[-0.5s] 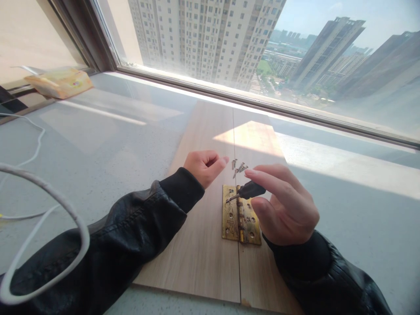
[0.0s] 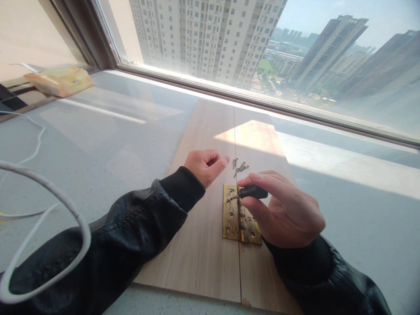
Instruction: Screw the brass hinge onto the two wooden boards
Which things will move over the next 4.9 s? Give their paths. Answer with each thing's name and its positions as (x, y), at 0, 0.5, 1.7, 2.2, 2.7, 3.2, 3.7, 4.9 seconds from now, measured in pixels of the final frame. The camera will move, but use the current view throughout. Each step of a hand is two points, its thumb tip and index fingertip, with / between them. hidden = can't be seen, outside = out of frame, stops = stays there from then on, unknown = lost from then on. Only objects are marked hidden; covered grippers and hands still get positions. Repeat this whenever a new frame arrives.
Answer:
black-handled screwdriver: (249, 192) (260, 194) (177, 242) (177, 261) (270, 169) (255, 180) (254, 183) (246, 182)
right hand: (241, 200)/(251, 177) (249, 189)/(253, 184) (195, 258)/(199, 233) (183, 264)/(182, 260) (296, 140)/(272, 158) (272, 161)/(254, 185) (268, 164)/(252, 187) (258, 172)/(244, 169)

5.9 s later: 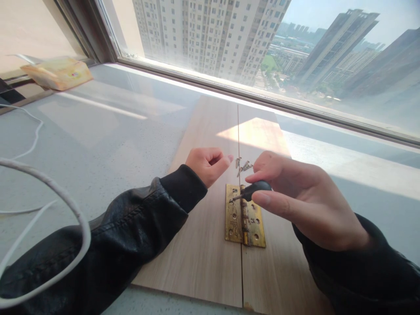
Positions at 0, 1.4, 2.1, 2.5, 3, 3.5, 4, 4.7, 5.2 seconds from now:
black-handled screwdriver: (253, 191) (263, 192) (258, 181) (259, 184) (259, 182) (258, 189) (256, 183) stops
left hand: (233, 158)/(216, 171) (236, 165)/(221, 174) (266, 198)/(261, 185) (268, 218)/(264, 180) (258, 196)/(261, 187) (257, 217)/(258, 189) (255, 195)/(264, 190) (253, 194)/(260, 186) (256, 194)/(247, 187)
right hand: (255, 195)/(252, 186) (252, 183)/(282, 199) (252, 185)/(263, 181) (263, 183)/(273, 183) (259, 188)/(264, 175) (257, 190)/(275, 194) (260, 184)/(247, 175) (261, 185)/(250, 173) (250, 178)/(279, 182)

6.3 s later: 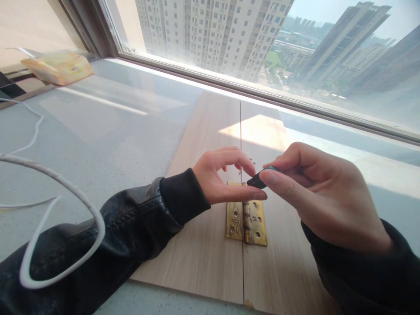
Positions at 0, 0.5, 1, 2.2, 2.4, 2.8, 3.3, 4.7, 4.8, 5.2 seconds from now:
black-handled screwdriver: (258, 180) (258, 176) (259, 180) (260, 177) (263, 189) (260, 182) (265, 184) (261, 190) (261, 191) (263, 187)
left hand: (264, 201)/(253, 177) (263, 191)/(258, 180) (266, 195)/(254, 184) (263, 190)/(261, 188) (261, 198)/(270, 198) (269, 203)/(259, 185) (267, 205)/(257, 190) (267, 204)/(274, 199) (269, 210)/(267, 188) (261, 198)/(264, 195)
right hand: (259, 178)/(273, 181) (266, 171)/(257, 163) (251, 183)/(277, 183) (252, 173)/(282, 188) (259, 189)/(251, 169) (251, 174)/(280, 188) (246, 181)/(279, 192) (263, 186)/(268, 197) (256, 179)/(269, 193) (268, 186)/(257, 176)

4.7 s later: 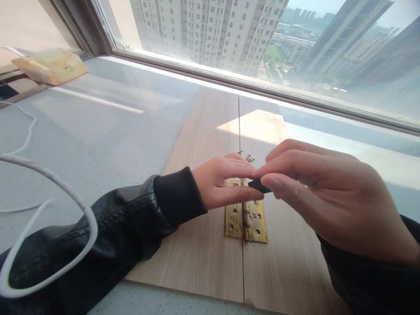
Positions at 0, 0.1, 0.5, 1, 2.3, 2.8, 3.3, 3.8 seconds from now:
black-handled screwdriver: (259, 185) (259, 186) (261, 182) (259, 176) (258, 180) stops
left hand: (266, 199)/(273, 194) (268, 205)/(266, 183) (259, 193)/(263, 190) (265, 194)/(262, 185) (262, 203)/(264, 184) (265, 204)/(267, 193) (261, 194)/(267, 189) (263, 195)/(265, 187)
right hand: (261, 181)/(267, 192) (254, 173)/(267, 188) (266, 181)/(255, 170) (255, 180)/(259, 166) (257, 185)/(267, 177) (269, 183)/(271, 178) (267, 187)/(262, 176) (261, 184)/(258, 170)

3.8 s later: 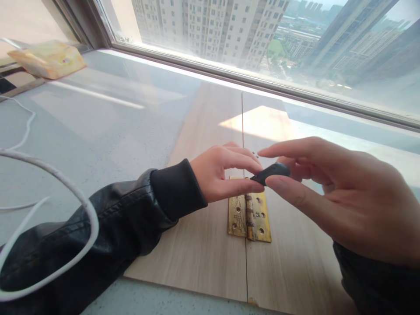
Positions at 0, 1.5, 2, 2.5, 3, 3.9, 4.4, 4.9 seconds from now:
left hand: (266, 192)/(268, 183) (263, 192)/(262, 184) (269, 195)/(259, 183) (268, 193)/(257, 174) (269, 198)/(259, 177) (261, 184)/(257, 180) (267, 189)/(254, 182) (267, 197)/(259, 180)
right hand: (265, 180)/(262, 165) (263, 178)/(289, 175) (251, 177)/(281, 183) (252, 175)/(282, 180) (253, 174)/(268, 175) (256, 174)/(277, 172) (253, 173)/(282, 176) (252, 180)/(279, 181)

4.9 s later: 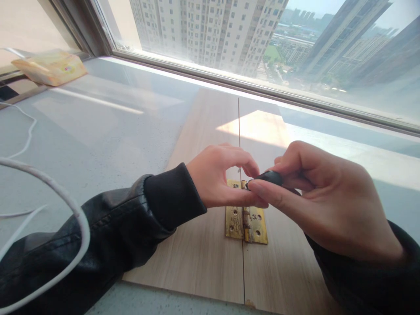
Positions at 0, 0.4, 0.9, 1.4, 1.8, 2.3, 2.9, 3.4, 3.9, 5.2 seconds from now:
black-handled screwdriver: (261, 180) (265, 185) (263, 183) (265, 179) (264, 182) (265, 180) (262, 171) (266, 183) (268, 179) (241, 164)
left hand: (268, 203)/(259, 185) (262, 196)/(271, 197) (265, 198)/(265, 198) (269, 194)/(258, 186) (272, 208)/(265, 184) (263, 192)/(262, 185) (264, 188)/(259, 183) (269, 205)/(262, 185) (267, 187)/(277, 168) (270, 161)/(232, 166)
right hand: (252, 185)/(280, 185) (267, 189)/(259, 179) (253, 190)/(266, 178) (250, 180)/(290, 186) (258, 186)/(273, 182) (272, 185)/(259, 170) (258, 175)/(269, 169) (263, 188)/(282, 187) (254, 180)/(290, 192) (323, 202)/(326, 221)

